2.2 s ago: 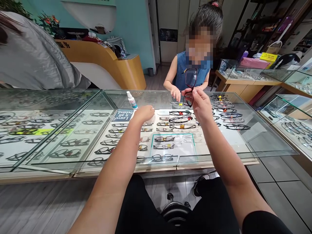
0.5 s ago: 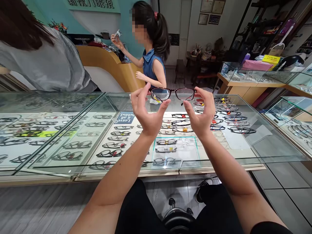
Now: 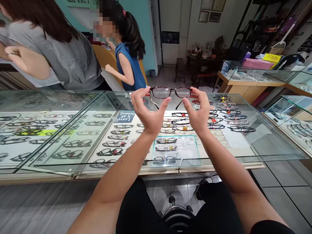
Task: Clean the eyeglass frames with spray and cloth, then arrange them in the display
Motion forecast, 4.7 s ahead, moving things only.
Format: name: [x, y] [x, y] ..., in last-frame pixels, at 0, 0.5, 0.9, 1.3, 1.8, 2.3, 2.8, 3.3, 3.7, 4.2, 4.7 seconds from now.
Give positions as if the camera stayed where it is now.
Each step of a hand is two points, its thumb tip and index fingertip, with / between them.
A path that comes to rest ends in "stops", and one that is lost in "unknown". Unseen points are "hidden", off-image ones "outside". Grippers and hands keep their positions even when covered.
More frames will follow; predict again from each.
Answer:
left hand: [169, 99]/[149, 86] [169, 98]/[152, 87] [169, 98]/[155, 88] [168, 98]/[150, 86] [169, 98]/[149, 85] [169, 97]/[154, 88] [169, 97]/[151, 87] [169, 98]/[150, 84] [170, 96]/[151, 84] [171, 99]/[155, 89] [172, 101]/[154, 86]
right hand: [184, 99]/[188, 87] [186, 99]/[190, 87] [187, 98]/[192, 85] [185, 98]/[188, 87] [185, 99]/[188, 87] [187, 99]/[191, 87] [186, 100]/[190, 87] [187, 101]/[192, 87] [187, 101]/[191, 88] [197, 95]/[193, 88] [195, 93]/[188, 88]

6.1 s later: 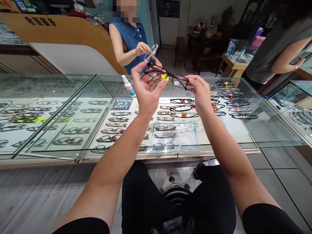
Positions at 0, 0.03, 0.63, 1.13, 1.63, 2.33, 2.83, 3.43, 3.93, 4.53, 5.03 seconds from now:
dark red eyeglasses with yellow tag: [168, 77] [168, 76] [166, 110] [177, 93] [183, 98] [188, 97] [183, 94] stops
clear eyeglasses with yellow tag: hidden hidden hidden hidden [167, 89] [176, 89] [176, 87] [179, 87] [180, 88] [184, 90] [184, 89]
left hand: [168, 81]/[149, 57] [169, 81]/[150, 57] [172, 102]/[178, 102] [162, 81]/[158, 88] [168, 93]/[166, 97] [174, 95]/[171, 96] [171, 90]/[170, 91] [171, 89]/[169, 90] [167, 122]/[158, 130] [176, 89]/[176, 91] [196, 90]/[195, 91]
right hand: [190, 74]/[182, 77] [190, 74]/[182, 76] [171, 108]/[166, 105] [181, 89]/[180, 91] [188, 95]/[187, 95] [193, 95]/[192, 96] [183, 91]/[183, 91] [188, 80]/[183, 85] [173, 139]/[185, 147] [179, 132]/[188, 141] [215, 123]/[213, 135]

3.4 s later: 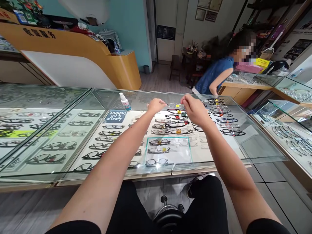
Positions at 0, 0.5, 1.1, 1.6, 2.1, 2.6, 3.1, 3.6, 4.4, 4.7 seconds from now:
glass-fronted display drawer: [213, 170] [213, 170] [213, 170] [213, 170] [213, 169] [213, 171] [214, 186] [220, 201] [217, 197] [217, 197]
left hand: [167, 105]/[165, 105] [162, 139]/[153, 147] [172, 106]/[172, 107] [190, 107]/[189, 109] [211, 143]/[208, 145] [207, 140]/[204, 141] [206, 139]/[205, 138] [204, 139]/[203, 137] [214, 140]/[211, 139] [215, 140]/[213, 139]
right hand: [183, 101]/[179, 104] [168, 158]/[180, 166] [174, 151]/[183, 159] [208, 141]/[206, 152] [219, 165]/[212, 166] [213, 166]/[210, 169] [225, 199]/[229, 199] [241, 230]/[248, 233] [238, 126]/[236, 125] [232, 129]/[231, 130]

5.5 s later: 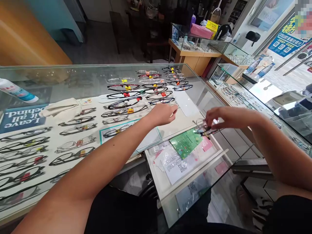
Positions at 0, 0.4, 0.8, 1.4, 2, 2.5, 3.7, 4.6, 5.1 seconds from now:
thin black eyeglasses: [205, 129] [198, 137] [193, 114] [191, 111] stops
right hand: [209, 129]/[208, 130] [201, 136]/[201, 138] [196, 114]/[195, 115] [193, 111]/[192, 112] [192, 107]/[189, 107] [192, 107]/[189, 108] [195, 111]/[193, 112] unknown

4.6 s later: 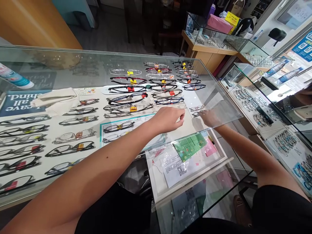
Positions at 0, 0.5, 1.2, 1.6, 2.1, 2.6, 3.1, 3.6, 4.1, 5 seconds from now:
dark blue eyeglasses: [194, 86] [194, 86] [190, 85] [199, 89] [199, 165] [191, 112] [192, 102] stops

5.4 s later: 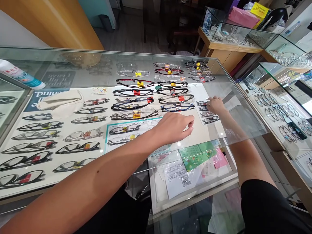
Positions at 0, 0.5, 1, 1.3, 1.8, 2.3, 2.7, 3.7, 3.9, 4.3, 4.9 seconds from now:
thin eyeglasses with red tag: [203, 79] [203, 79] [203, 79] [203, 79] [203, 79] [203, 79] [201, 77] [217, 88] [228, 98] [207, 186] [202, 107]
left hand: [190, 128]/[187, 129] [190, 128]/[188, 129] [189, 128]/[188, 128] [190, 128]/[188, 129] [188, 127]/[187, 130] [188, 132]/[185, 134] [188, 134]/[185, 136] [188, 133]/[185, 135] [189, 132]/[186, 135] [189, 131]/[186, 134] [196, 143]/[185, 138]
right hand: [208, 104]/[207, 107] [207, 107]/[204, 106] [209, 107]/[208, 108] [211, 107]/[208, 106] [224, 165]/[216, 170] [221, 79]/[216, 79] [206, 77]/[204, 78] [217, 88]/[217, 87] [229, 98]/[228, 97] [216, 180]/[215, 184] [204, 111]/[201, 110]

